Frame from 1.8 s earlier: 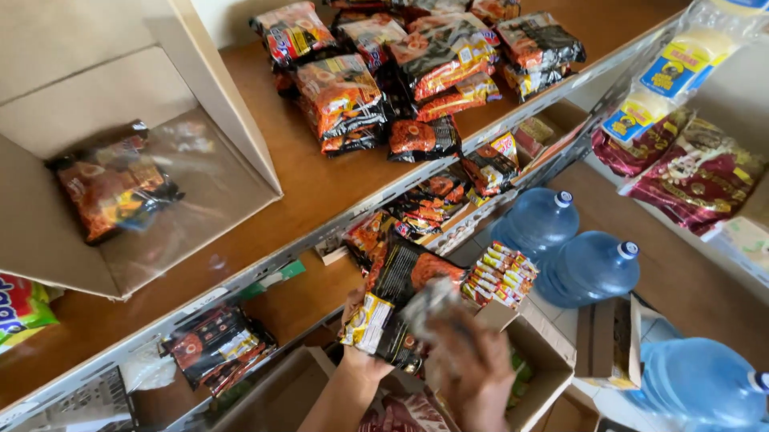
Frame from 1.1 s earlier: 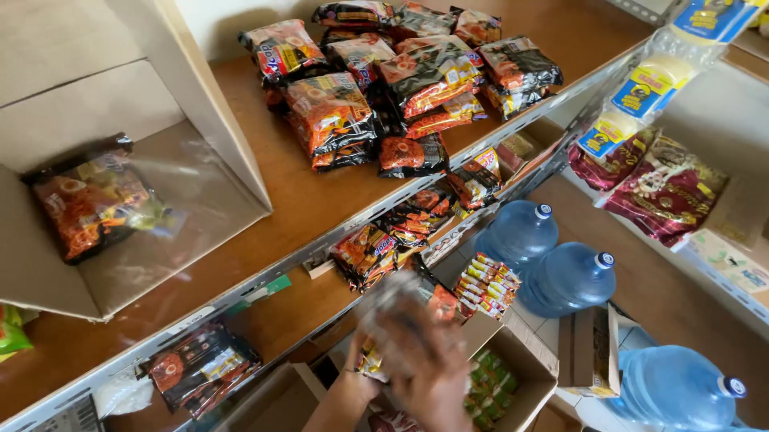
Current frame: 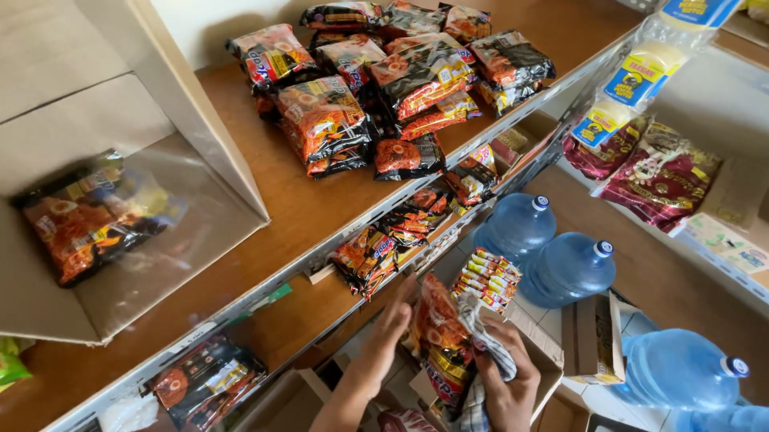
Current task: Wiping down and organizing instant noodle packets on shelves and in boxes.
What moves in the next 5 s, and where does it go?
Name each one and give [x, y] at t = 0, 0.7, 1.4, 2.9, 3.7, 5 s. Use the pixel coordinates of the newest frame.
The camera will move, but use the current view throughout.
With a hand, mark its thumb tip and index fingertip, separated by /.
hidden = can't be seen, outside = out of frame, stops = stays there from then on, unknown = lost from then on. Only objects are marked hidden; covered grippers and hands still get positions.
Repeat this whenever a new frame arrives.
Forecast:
checkered wiping cloth: [483, 348] [508, 346] [504, 323] [462, 304] [431, 317] [463, 297]
black and orange noodle packet: [440, 342] [444, 338] [409, 308] [415, 295] [422, 308] [415, 315]
left hand: [404, 306]/[412, 277] [402, 311]/[420, 289] [387, 308]/[393, 276] [361, 294]/[387, 267] [374, 317]/[399, 297] [360, 316]/[383, 287]
right hand: [480, 357]/[482, 333] [500, 321]/[502, 295] [497, 311]/[500, 293] [465, 344]/[465, 318] [434, 347]/[434, 319] [463, 319]/[463, 291]

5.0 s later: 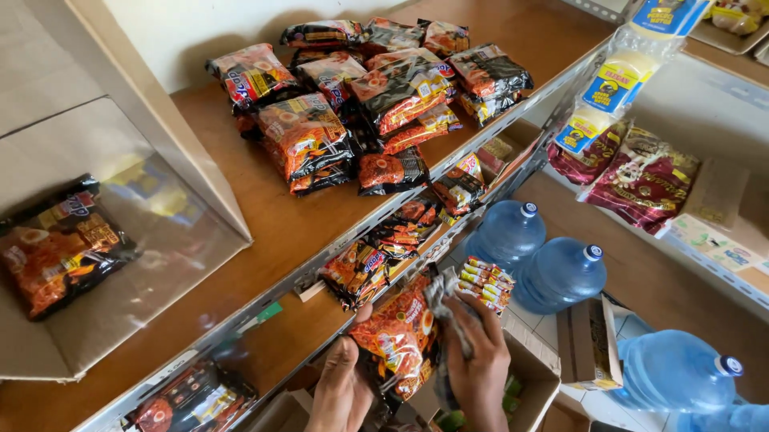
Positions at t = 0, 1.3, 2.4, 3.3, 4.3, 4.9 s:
checkered wiping cloth: [446, 314] [446, 399] [432, 359] [419, 321] [403, 388] [358, 385]
black and orange noodle packet: [399, 336] [421, 345] [363, 363] [381, 378] [315, 366] [159, 234]
left hand: [343, 342]/[366, 309] [438, 409]/[404, 333] [314, 375]/[353, 342] [353, 367]/[372, 346] [313, 386]/[254, 342] [129, 229]/[74, 212]
right hand: [448, 337]/[445, 309] [423, 386]/[439, 348] [434, 359]/[439, 328] [418, 360]/[419, 333] [387, 408]/[388, 362] [356, 402]/[344, 365]

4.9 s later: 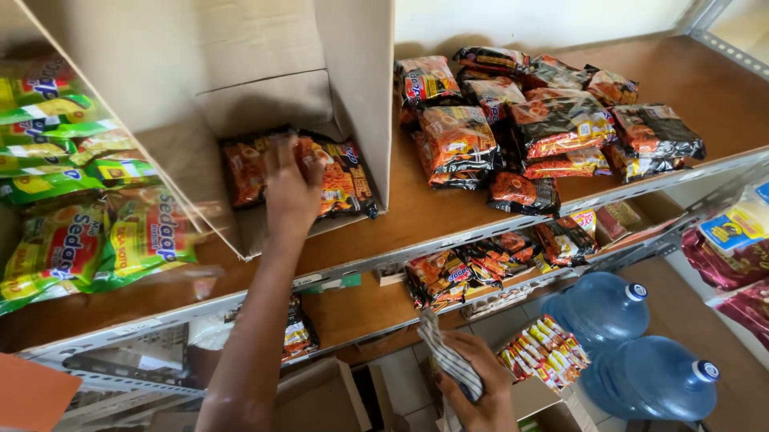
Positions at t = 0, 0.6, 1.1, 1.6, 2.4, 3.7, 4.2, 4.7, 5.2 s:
checkered wiping cloth: [449, 362] [367, 253] [373, 210] [370, 202] [445, 318] [522, 333] [463, 320] [456, 326] [469, 320]
black and orange noodle packet: [333, 175] [322, 181] [310, 159] [305, 146] [328, 142] stops
black and orange noodle packet: [459, 134] [459, 134] [459, 134] [459, 134] [459, 134] [433, 157] [436, 283] [455, 309] [457, 298]
left hand: [320, 163]/[294, 137] [289, 184]/[280, 154] [280, 190]/[278, 165] [277, 193]/[275, 153] [360, 206]/[376, 196] [422, 165]/[407, 146] [400, 311]/[414, 315] [405, 339]/[425, 328] [404, 313]/[437, 308]
right hand: [442, 376]/[443, 340] [324, 247]/[297, 215] [303, 190]/[297, 173] [310, 178]/[304, 159] [440, 315]/[444, 279] [513, 326]/[527, 293] [454, 336]/[467, 305] [451, 344]/[466, 322] [464, 341]/[479, 314]

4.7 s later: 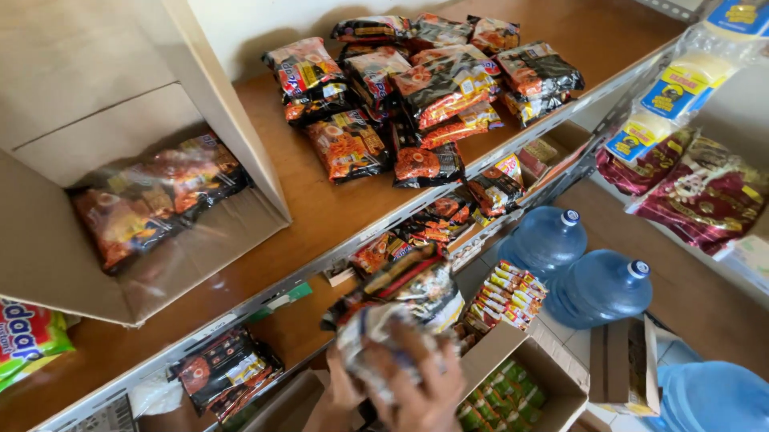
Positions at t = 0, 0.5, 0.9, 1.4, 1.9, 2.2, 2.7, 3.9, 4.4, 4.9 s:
checkered wiping cloth: [375, 342] [389, 330] [468, 292] [489, 301] [497, 321] [499, 338] [532, 333] [389, 385] [393, 370] [419, 351]
black and orange noodle packet: [402, 300] [397, 292] [386, 317] [399, 337] [418, 337] [426, 336] [467, 309] [392, 319] [403, 320] [374, 309]
left hand: [355, 350]/[376, 329] [342, 328]/[376, 310] [324, 332]/[359, 306] [334, 340]/[366, 327] [350, 329]/[378, 321] [357, 323]/[362, 312] [369, 313]/[380, 312] [337, 321]/[401, 317] [355, 330]/[407, 338] [340, 331]/[353, 296]
right hand: [377, 361]/[382, 337] [391, 352]/[396, 322] [448, 319]/[455, 292] [477, 314]/[488, 282] [491, 319]/[492, 305] [503, 323]/[499, 316] [531, 337]/[539, 326] [384, 408]/[368, 391] [383, 395]/[373, 368] [419, 385]/[416, 358]

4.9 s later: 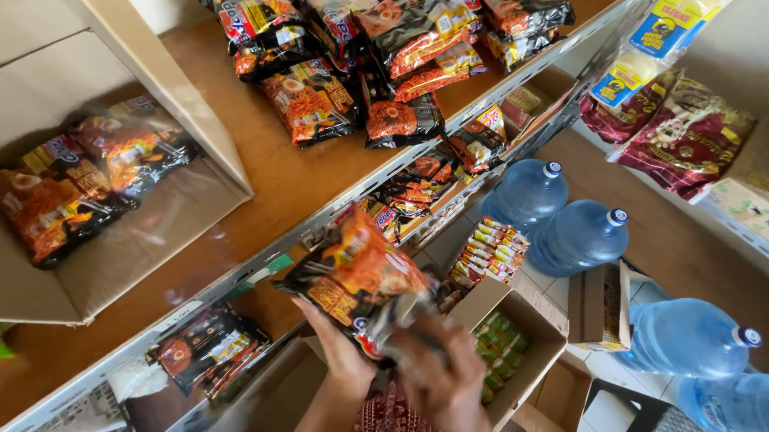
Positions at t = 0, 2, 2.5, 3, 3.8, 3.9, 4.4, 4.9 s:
checkered wiping cloth: [402, 324] [495, 344] [384, 319] [372, 343] [406, 314] [463, 294] [478, 289] [450, 288]
black and orange noodle packet: [354, 282] [412, 328] [415, 282] [378, 268] [383, 284] [391, 302] [416, 315] [401, 310]
left hand: [318, 309]/[331, 271] [343, 347]/[364, 298] [349, 328]/[352, 297] [307, 301]/[355, 291] [339, 320]/[350, 287] [359, 331]/[368, 295] [398, 331]/[402, 297] [366, 311]/[385, 283]
right hand: [405, 358]/[400, 332] [488, 285]/[480, 286] [376, 348]/[370, 319] [367, 355]/[356, 336] [426, 346]/[412, 324] [461, 314]/[456, 288] [472, 301]/[477, 276] [448, 323]/[442, 291]

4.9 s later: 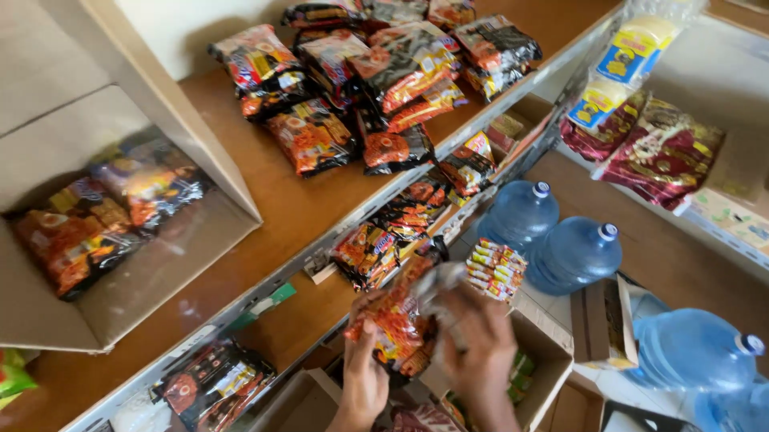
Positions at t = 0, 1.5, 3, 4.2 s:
checkered wiping cloth: [445, 294] [364, 394] [416, 406] [312, 374]
black and orange noodle packet: [399, 318] [320, 371] [326, 390] [287, 355]
left hand: [365, 320]/[383, 294] [267, 389]/[314, 327] [248, 429]/[259, 370] [228, 405]/[262, 372]
right hand: [444, 328]/[437, 296] [369, 407]/[365, 393] [395, 350]/[389, 326] [326, 397]/[311, 392]

